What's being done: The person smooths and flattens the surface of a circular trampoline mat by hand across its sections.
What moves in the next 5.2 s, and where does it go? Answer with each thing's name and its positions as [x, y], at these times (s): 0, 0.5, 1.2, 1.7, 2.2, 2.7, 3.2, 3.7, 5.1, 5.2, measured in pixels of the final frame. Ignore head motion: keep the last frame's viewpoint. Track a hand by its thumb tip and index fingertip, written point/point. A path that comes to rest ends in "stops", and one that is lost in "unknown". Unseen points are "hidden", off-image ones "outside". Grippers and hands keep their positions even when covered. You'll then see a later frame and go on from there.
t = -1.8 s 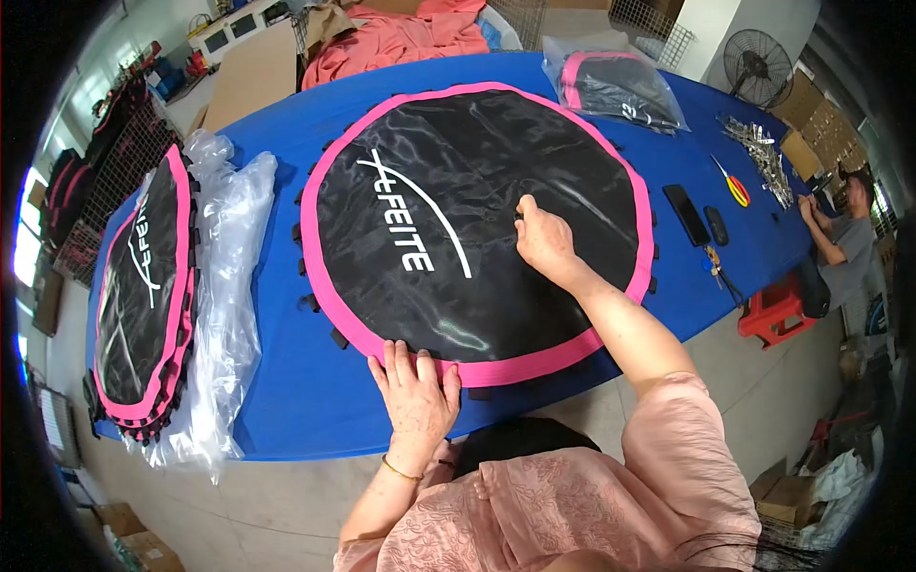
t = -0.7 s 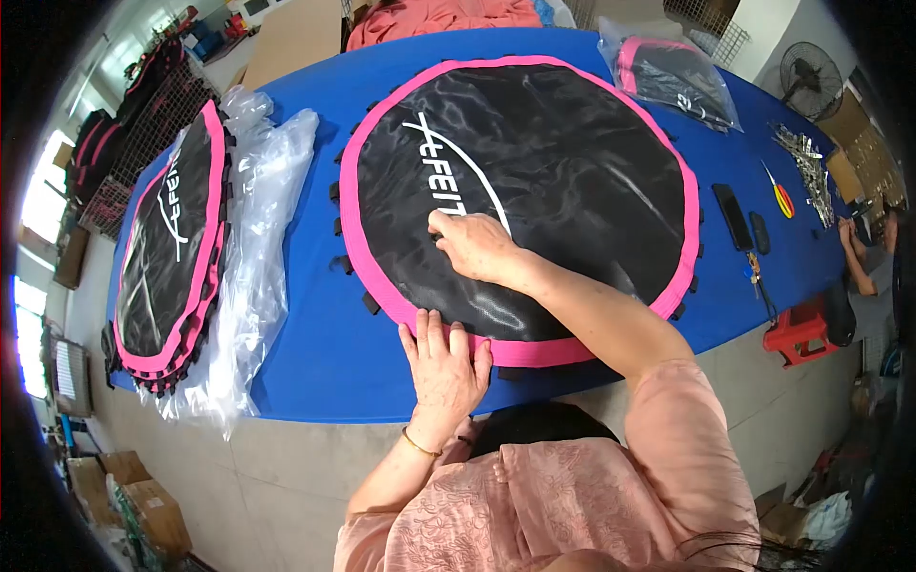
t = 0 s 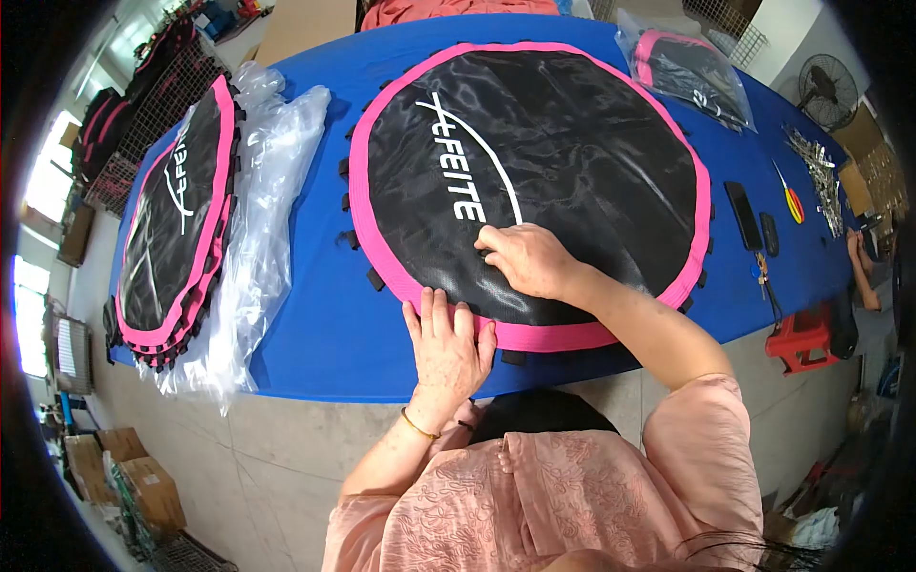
small black wiping pad: [484, 250] [423, 253] [436, 270] [441, 248] [485, 271] [481, 289] [484, 307] [507, 230] [559, 263] [553, 256]
right hand: [491, 258]/[489, 243] [430, 257]/[427, 244] [439, 277]/[440, 263] [449, 253]/[446, 241] [495, 275]/[490, 266] [489, 291]/[485, 280] [493, 312]/[489, 301] [511, 237]/[510, 223] [562, 268]/[560, 256] [557, 261]/[556, 249]

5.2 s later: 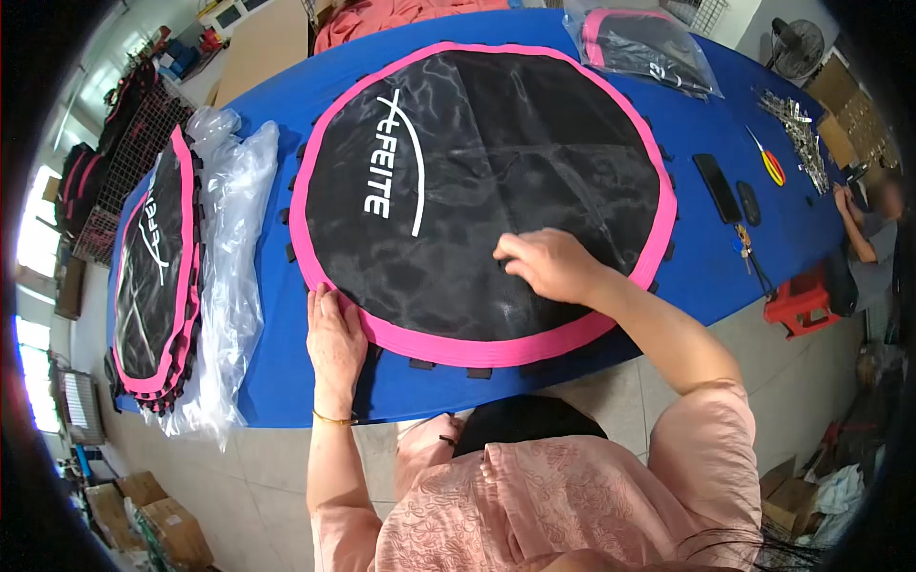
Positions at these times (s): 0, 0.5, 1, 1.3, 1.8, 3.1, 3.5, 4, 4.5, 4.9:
small black wiping pad: [505, 263] [492, 229] [459, 234] [399, 268] [370, 279] [502, 141] [557, 148] [490, 174] [460, 174] [437, 188]
left hand: [356, 306]/[332, 289] [412, 330]/[362, 299] [415, 333]/[366, 306] unknown
right hand: [510, 268]/[508, 256] [497, 234]/[494, 222] [463, 241]/[461, 229] [407, 272]/[401, 259] [378, 282]/[373, 271] [502, 145]/[505, 132] [560, 152]/[563, 139] [494, 178]/[495, 165] [461, 181]/[461, 167] [442, 193]/[439, 180]

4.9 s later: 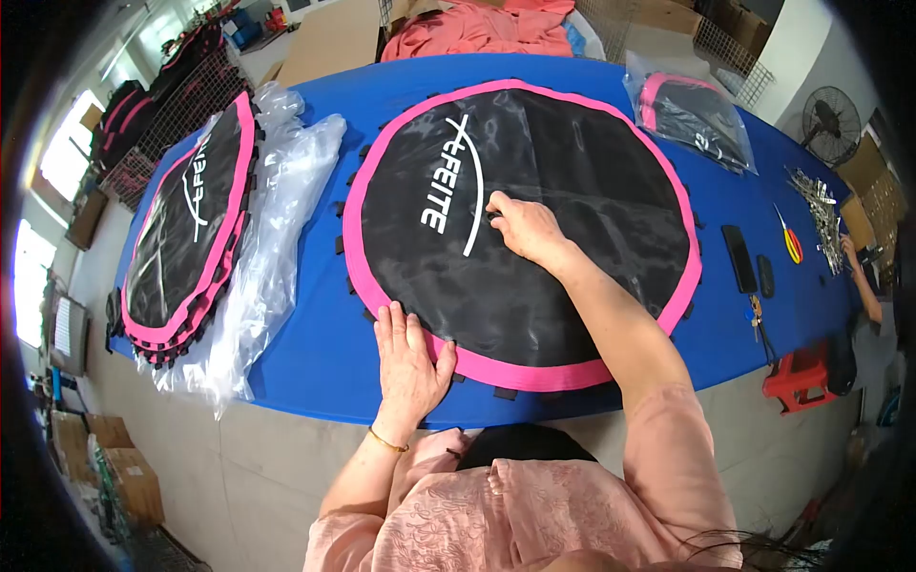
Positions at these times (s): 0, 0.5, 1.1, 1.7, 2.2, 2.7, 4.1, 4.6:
small black wiping pad: [492, 216] [449, 234] [412, 280] [422, 299] [460, 331] [428, 300] [429, 297] [399, 268]
right hand: [496, 222]/[496, 209] [454, 239]/[451, 226] [416, 283]/[414, 270] [428, 301]/[423, 291] [465, 332]/[460, 324] [433, 303]/[429, 294] [437, 300]/[431, 290] [403, 271]/[400, 260]

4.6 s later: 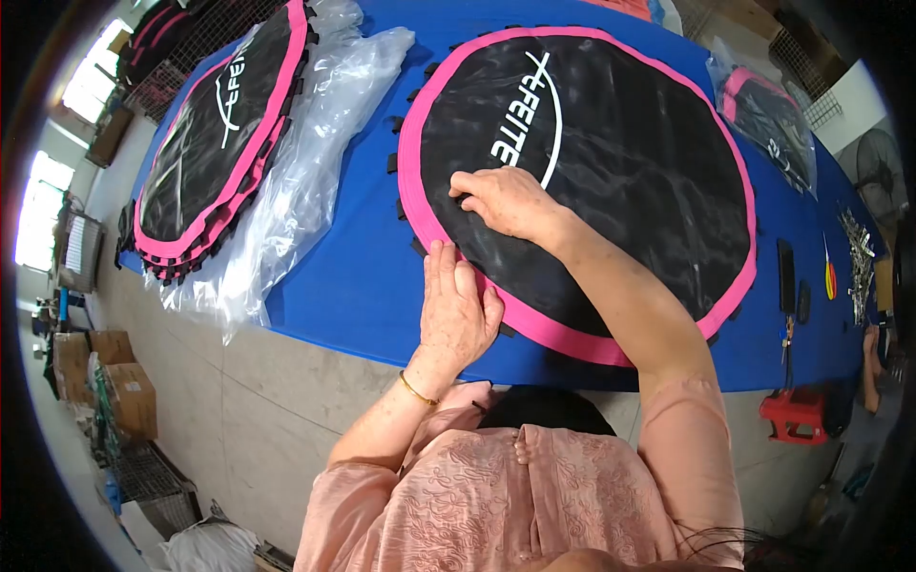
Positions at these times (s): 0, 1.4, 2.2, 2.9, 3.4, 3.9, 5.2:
small black wiping pad: [461, 199] [524, 199] [604, 315] [622, 252] [619, 255] [623, 302] [618, 328]
left hand: [490, 290]/[466, 261] [493, 289]/[469, 262] [492, 286]/[472, 264] [608, 384]/[621, 343] [608, 379]/[619, 343] [603, 382]/[614, 344] [611, 377]/[614, 342]
right hand: [465, 203]/[463, 191] [530, 207]/[526, 198] [608, 317]/[606, 310] [626, 257]/[627, 250] [624, 259]/[622, 249] [627, 301]/[626, 294] [620, 326]/[627, 317]

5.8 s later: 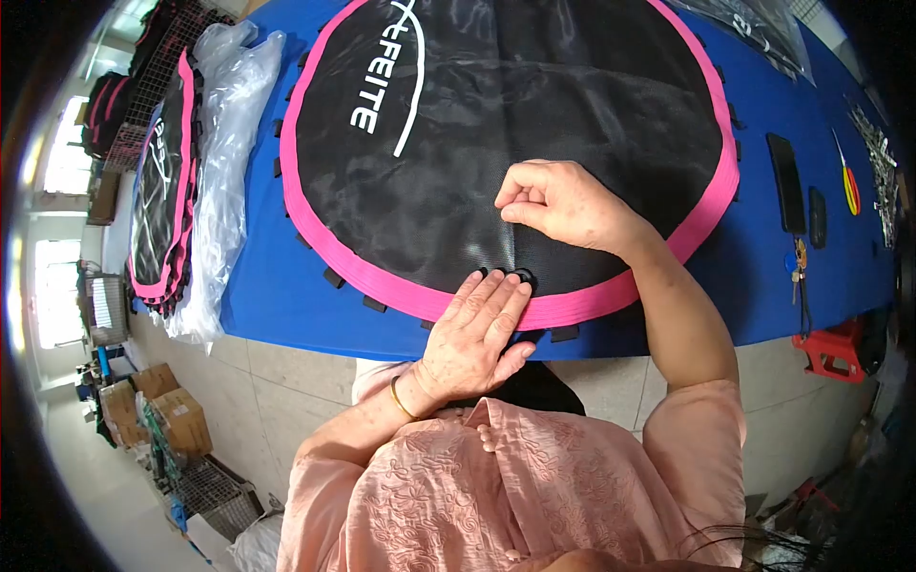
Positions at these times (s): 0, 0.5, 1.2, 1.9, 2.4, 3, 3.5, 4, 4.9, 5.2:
small black wiping pad: [521, 279] [441, 222] [363, 219] [336, 212] [404, 242] [479, 257] [466, 241] [322, 194] [346, 212] [461, 264]
left hand: [530, 345]/[522, 287] [473, 273]/[444, 227] [390, 252]/[369, 221] [358, 238]/[341, 213] [422, 288]/[406, 247] [491, 313]/[481, 264] [478, 291]/[463, 244] [339, 212]/[325, 192] [364, 240]/[351, 212] [473, 319]/[462, 270]
right hand: [507, 213]/[509, 205] [505, 205]/[507, 200] [507, 203]/[508, 201] [506, 204]/[508, 201] [506, 203]/[509, 200] [505, 200]/[508, 199] [505, 198]/[510, 202] stops

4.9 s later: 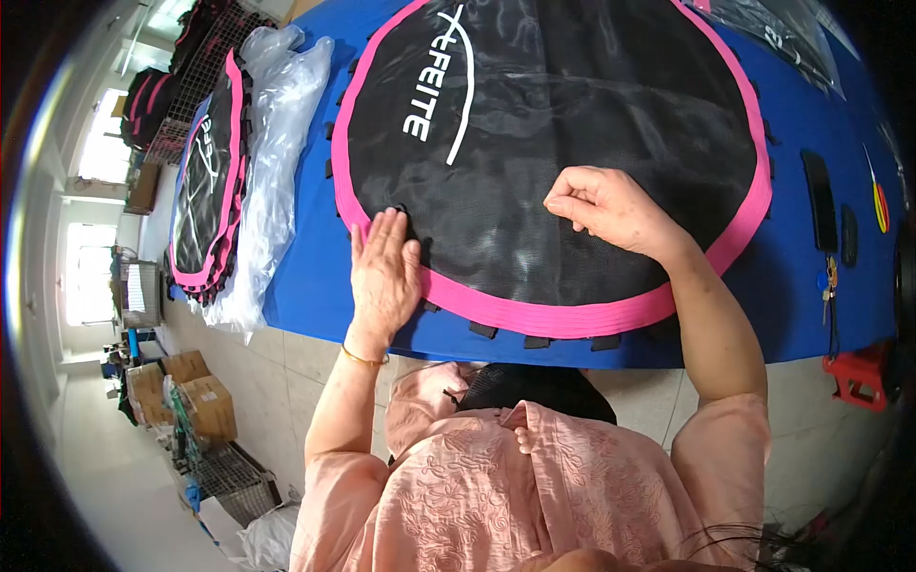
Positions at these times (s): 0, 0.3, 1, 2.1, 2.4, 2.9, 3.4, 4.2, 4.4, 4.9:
small black wiping pad: [398, 214] [508, 270] [541, 272] [570, 241] [541, 238] [471, 224] [421, 205] [550, 173] [549, 183] [555, 152]
left hand: [415, 243]/[403, 215] [517, 324]/[509, 276] [542, 329]/[540, 280] [574, 299]/[575, 251] [544, 294]/[543, 249] [481, 267]/[471, 229] [439, 235]/[429, 204] [558, 220]/[554, 181] [557, 231]/[555, 192] [556, 191]/[557, 158]
right hand: [550, 204]/[557, 211] [549, 203]/[558, 211] [552, 193]/[556, 206] [580, 143]/[572, 158] [580, 143]/[574, 159] [579, 145]/[572, 161] [579, 145]/[573, 162] [581, 142]/[575, 159] [583, 139]/[575, 157] [600, 124]/[591, 139]

